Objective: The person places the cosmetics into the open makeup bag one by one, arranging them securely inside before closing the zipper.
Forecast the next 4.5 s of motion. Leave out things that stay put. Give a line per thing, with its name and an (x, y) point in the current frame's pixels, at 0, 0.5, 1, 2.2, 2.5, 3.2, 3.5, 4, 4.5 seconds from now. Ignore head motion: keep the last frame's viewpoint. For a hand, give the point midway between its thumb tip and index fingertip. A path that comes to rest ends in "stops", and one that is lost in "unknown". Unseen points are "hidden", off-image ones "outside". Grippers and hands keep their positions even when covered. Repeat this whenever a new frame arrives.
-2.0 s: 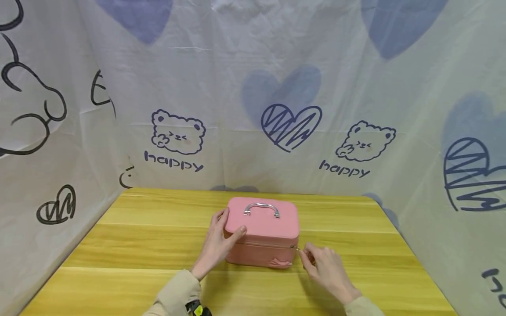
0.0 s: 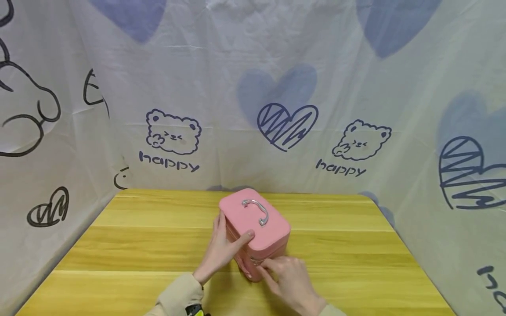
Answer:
right hand: (257, 265) (257, 266) (267, 266) (282, 254) (280, 255) (263, 261) (258, 263) (261, 263) (268, 265)

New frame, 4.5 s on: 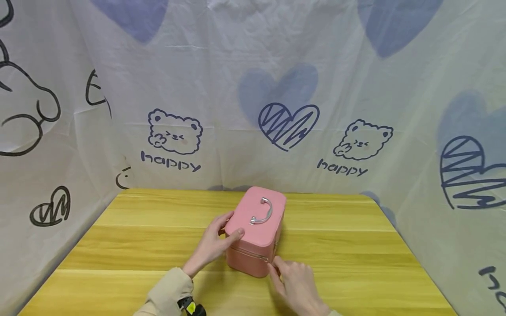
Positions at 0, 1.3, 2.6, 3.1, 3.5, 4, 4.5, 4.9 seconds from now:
left hand: (237, 217) (238, 217) (238, 217) (237, 215) (232, 214) (231, 212) (229, 203) (227, 204)
right hand: (270, 264) (280, 250) (273, 228) (267, 228) (269, 226) (275, 223) (278, 221) (279, 221)

